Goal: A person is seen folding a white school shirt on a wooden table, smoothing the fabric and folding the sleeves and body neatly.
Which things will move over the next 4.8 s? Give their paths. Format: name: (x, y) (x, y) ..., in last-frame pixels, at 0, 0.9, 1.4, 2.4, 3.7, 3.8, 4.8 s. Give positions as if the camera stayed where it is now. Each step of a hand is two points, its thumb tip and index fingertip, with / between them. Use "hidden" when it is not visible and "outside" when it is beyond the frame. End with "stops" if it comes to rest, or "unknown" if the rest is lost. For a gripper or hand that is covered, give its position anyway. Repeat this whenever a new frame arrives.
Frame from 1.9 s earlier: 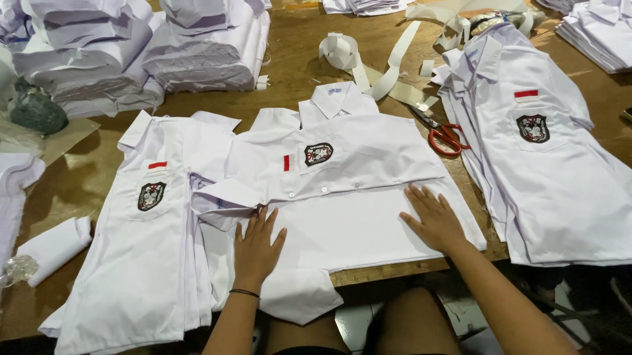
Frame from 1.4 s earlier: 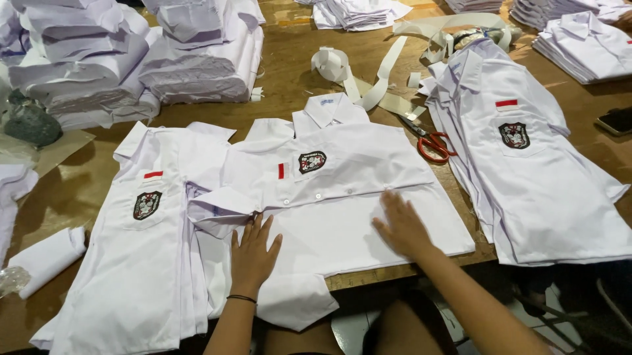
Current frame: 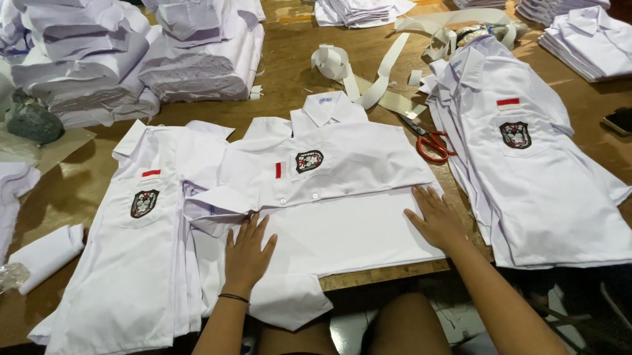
left hand: (275, 235)/(267, 219) (383, 228)/(376, 208) (307, 237)/(300, 217) (326, 233)/(315, 215) (327, 233)/(316, 214) (326, 233)/(317, 214) (321, 231)/(314, 214)
right hand: (405, 210)/(414, 193) (405, 210)/(414, 194) (403, 210)/(412, 194) (402, 210)/(411, 193) (384, 230)/(389, 209) (393, 228)/(399, 207) (325, 233)/(326, 213)

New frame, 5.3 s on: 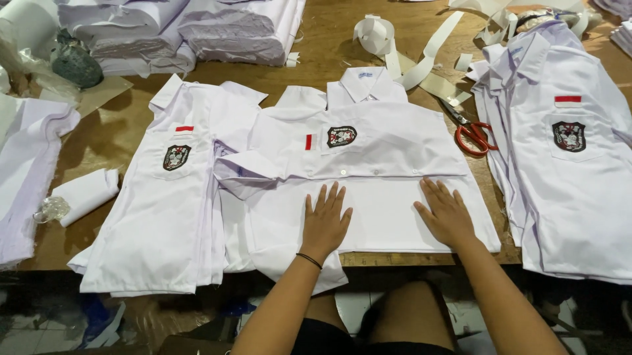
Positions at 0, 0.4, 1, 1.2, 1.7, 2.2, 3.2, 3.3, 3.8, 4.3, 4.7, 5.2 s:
left hand: (351, 209)/(343, 190) (350, 209)/(343, 190) (360, 206)/(352, 187) (337, 205)/(330, 187) (298, 207)/(291, 188) (286, 207)/(277, 192) (282, 220)/(272, 203) (295, 224)/(287, 206) (249, 211)/(235, 195) (253, 194)/(246, 186) (249, 152)/(242, 145) (309, 212)/(317, 202)
right hand: (414, 203)/(422, 185) (434, 200)/(443, 184) (436, 200)/(444, 184) (435, 200)/(444, 185) (435, 200)/(443, 184) (435, 200)/(443, 184) (419, 206)/(427, 188) (400, 210)/(404, 193) (470, 201)/(481, 190) (478, 194)/(481, 196) (487, 165)/(490, 166) (364, 205)/(360, 195)

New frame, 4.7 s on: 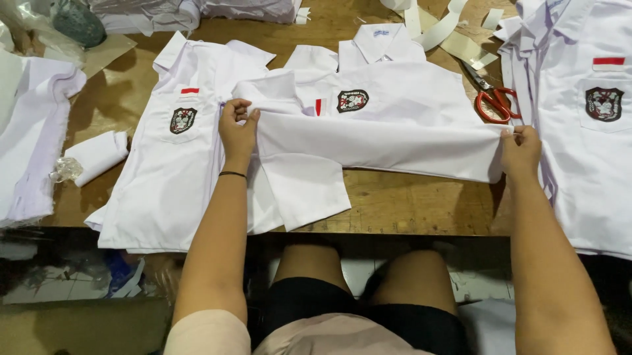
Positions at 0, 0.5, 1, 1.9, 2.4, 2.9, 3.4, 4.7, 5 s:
left hand: (255, 112)/(248, 104) (316, 175)/(324, 166) (305, 184)/(295, 163) (281, 186)/(272, 167) unknown
right hand: (507, 131)/(510, 132) (372, 169)/(369, 159) (320, 194)/(321, 172) (285, 195)/(300, 168) (315, 206)/(328, 176) (298, 204)/(299, 176) (406, 190)/(405, 178) (469, 179)/(468, 172) (482, 197)/(479, 186)

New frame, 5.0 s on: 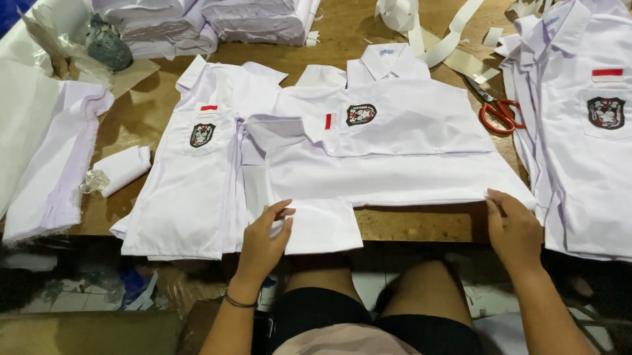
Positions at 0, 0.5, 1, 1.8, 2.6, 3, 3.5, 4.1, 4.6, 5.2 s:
left hand: (289, 222)/(290, 201) (287, 284)/(295, 279) (294, 326)/(293, 331) (371, 173)/(375, 154) (372, 170)/(369, 152) (375, 168)/(370, 151) (369, 167)/(369, 149) (376, 166)/(370, 150) (377, 166)/(370, 150) (371, 169)/(369, 150)
right hand: (491, 205)/(488, 194) (505, 249)/(503, 245) (498, 310)/(492, 312) (376, 167)/(377, 154) (435, 163)/(444, 149) (461, 163)/(473, 149) (369, 161)/(372, 147) (426, 161)/(432, 147) (455, 162)/(465, 148) (371, 165)/(372, 150)

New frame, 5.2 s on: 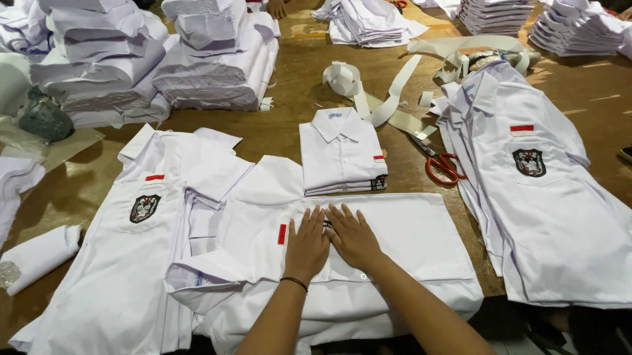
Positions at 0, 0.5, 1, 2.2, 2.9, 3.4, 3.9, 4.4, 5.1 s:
left hand: (327, 233)/(324, 212) (331, 231)/(324, 213) (331, 230)/(323, 213) (326, 230)/(321, 213) (324, 232)/(321, 212) (328, 229)/(322, 213) (330, 230)/(322, 214) (405, 235)/(399, 216) (334, 227)/(326, 212)
right hand: (326, 230)/(326, 212) (385, 221)/(390, 205) (404, 218)/(413, 203) (401, 220)/(409, 205) (322, 228)/(323, 211) (367, 223)/(371, 207) (413, 221)/(419, 205) stops

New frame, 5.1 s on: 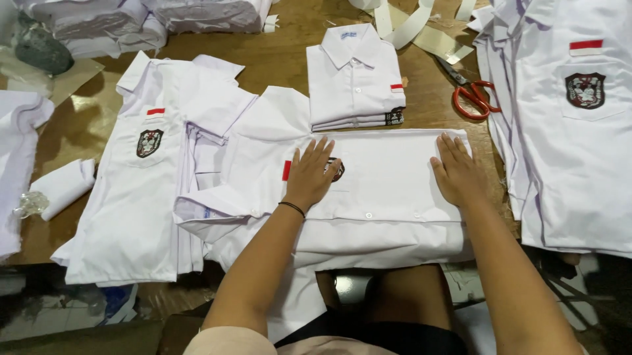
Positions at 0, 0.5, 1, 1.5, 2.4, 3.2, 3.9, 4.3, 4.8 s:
left hand: (340, 160)/(333, 144) (289, 156)/(273, 142) (307, 169)/(293, 151) (281, 156)/(265, 144) (321, 164)/(310, 147) stops
right hand: (432, 158)/(439, 141) (434, 158)/(440, 142) (431, 157)/(437, 141) (432, 160)/(438, 143) (334, 172)/(336, 152) (420, 159)/(431, 142) (320, 164)/(329, 143) (378, 149)/(384, 133) (428, 140)/(438, 127)

